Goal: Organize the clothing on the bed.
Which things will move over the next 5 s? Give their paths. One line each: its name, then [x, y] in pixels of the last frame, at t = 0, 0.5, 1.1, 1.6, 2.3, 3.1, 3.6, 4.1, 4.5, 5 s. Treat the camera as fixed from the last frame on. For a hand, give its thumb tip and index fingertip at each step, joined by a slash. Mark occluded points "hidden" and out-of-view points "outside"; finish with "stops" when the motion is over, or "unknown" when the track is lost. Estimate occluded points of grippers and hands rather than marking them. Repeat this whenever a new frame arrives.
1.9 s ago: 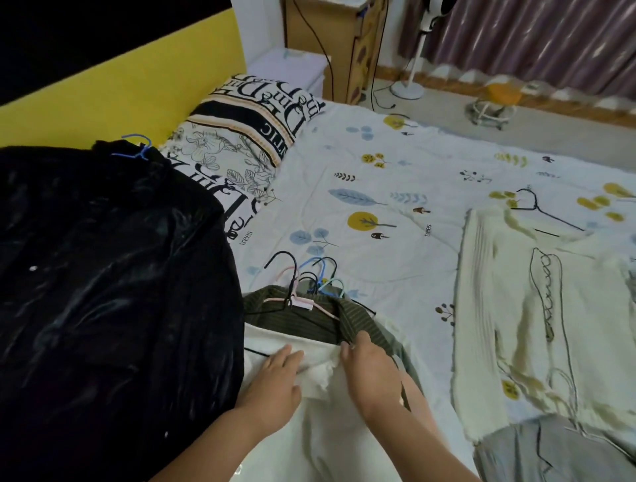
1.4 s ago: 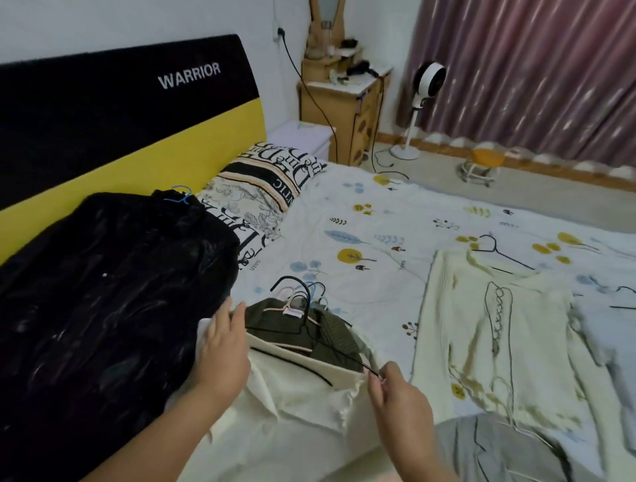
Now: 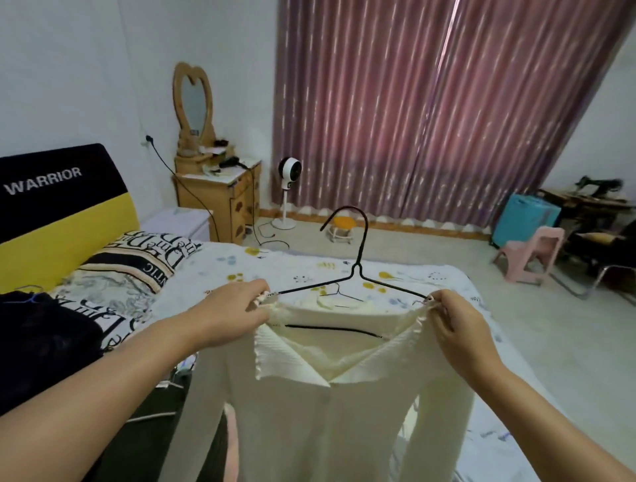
cream buttoned cardigan on black hanger: [328, 417] [356, 348] [350, 327] [345, 335] [340, 349] stops
dark green corduroy shirt on pink hanger: [149, 437] [149, 437] [149, 437] [149, 437] [149, 437] [149, 437] [149, 437] [149, 437] [133, 408] [131, 402]
left hand: [272, 308]/[264, 303] [302, 269]/[303, 271] [311, 279]/[310, 280] [311, 279]/[311, 276] [320, 329]/[319, 329] [241, 360]/[238, 365] [149, 404]/[151, 401] [154, 427]/[154, 402] [127, 388]/[117, 368] [116, 366]/[124, 365]
right hand: [435, 311]/[426, 307] [442, 278]/[437, 276] [397, 280]/[399, 286] [382, 278]/[383, 281] [364, 329]/[361, 331] [285, 349]/[276, 350] [208, 396]/[209, 393] [194, 400]/[208, 389] [186, 380]/[193, 382] [205, 379]/[213, 380]

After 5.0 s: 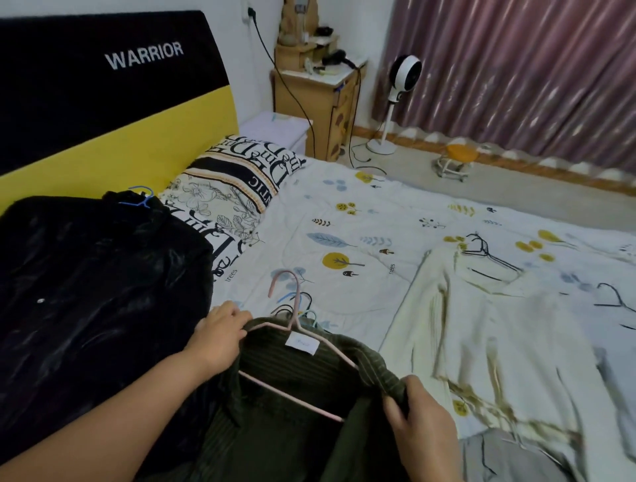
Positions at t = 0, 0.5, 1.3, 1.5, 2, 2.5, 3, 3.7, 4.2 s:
dark green corduroy shirt on pink hanger: [293, 432] outside hidden hidden hidden hidden outside outside outside
left hand: [244, 325]/[252, 323] [205, 424]/[210, 421] unknown
right hand: [379, 387]/[402, 402] outside unknown

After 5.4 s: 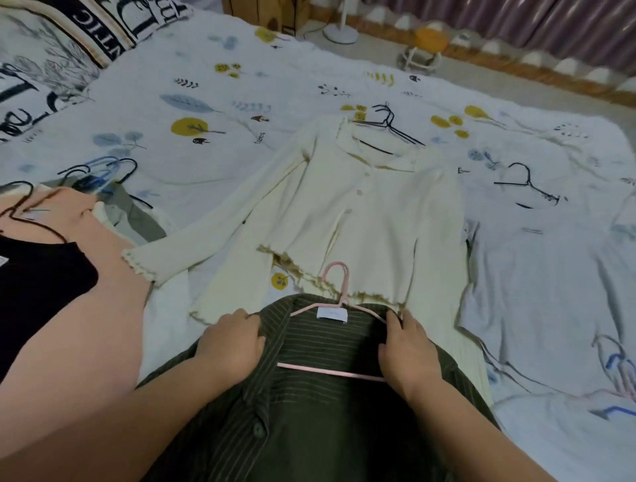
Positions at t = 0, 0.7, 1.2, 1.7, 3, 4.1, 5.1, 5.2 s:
dark green corduroy shirt on pink hanger: [323, 417] [362, 356] stops
black short-sleeved dress on black hanger: [35, 293] [35, 293] [35, 293] [64, 349] hidden hidden hidden hidden
left hand: [265, 330]/[260, 323] [13, 252]/[33, 259] outside outside unknown
right hand: [383, 340]/[388, 311] [150, 275]/[149, 272] [48, 247]/[66, 235] outside unknown

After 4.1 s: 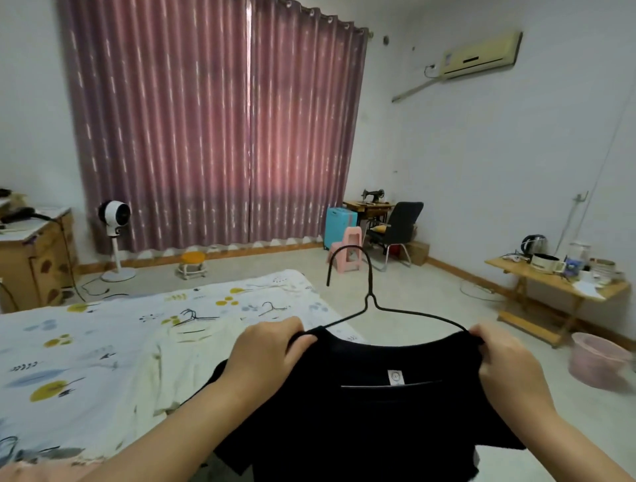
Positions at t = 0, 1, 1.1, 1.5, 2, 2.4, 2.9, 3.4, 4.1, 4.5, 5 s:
black short-sleeved dress on black hanger: [368, 427] [384, 355] [375, 350] [348, 335] [309, 332] [298, 340] [288, 354] [288, 338] stops
left hand: [309, 338]/[299, 336] [364, 277]/[356, 284] [357, 271]/[349, 277] [332, 259]/[326, 265] [296, 266]/[291, 272] [278, 275]/[273, 280] [269, 295]/[262, 287] [277, 322]/[273, 323] [303, 298]/[296, 299] [319, 325]/[307, 324] [274, 371]/[249, 361]
right hand: [478, 353]/[465, 350] [450, 284]/[444, 281] [438, 277]/[431, 275] [396, 262]/[388, 260] [351, 263]/[344, 262] [328, 271]/[322, 271] [310, 287]/[306, 280] [313, 312]/[310, 314] [330, 290]/[325, 293] [339, 315]/[331, 314] [299, 343]/[282, 338]

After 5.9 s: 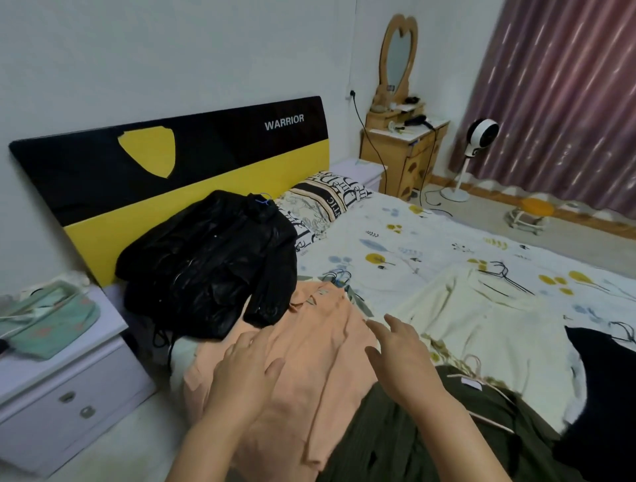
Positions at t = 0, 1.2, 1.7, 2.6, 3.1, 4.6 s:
peach collared shirt on pale blue hanger: [298, 373] [298, 373] [298, 373] [326, 352] [323, 346] outside
left hand: [281, 347]/[272, 314] [300, 268]/[305, 261] [306, 283]/[313, 279] [316, 268]/[309, 265] [305, 259]/[292, 255] [86, 390]/[180, 399]
right hand: [366, 339]/[365, 312] [336, 290]/[344, 282] [338, 309]/[338, 313] [340, 280]/[342, 282] [329, 279]/[336, 286] outside

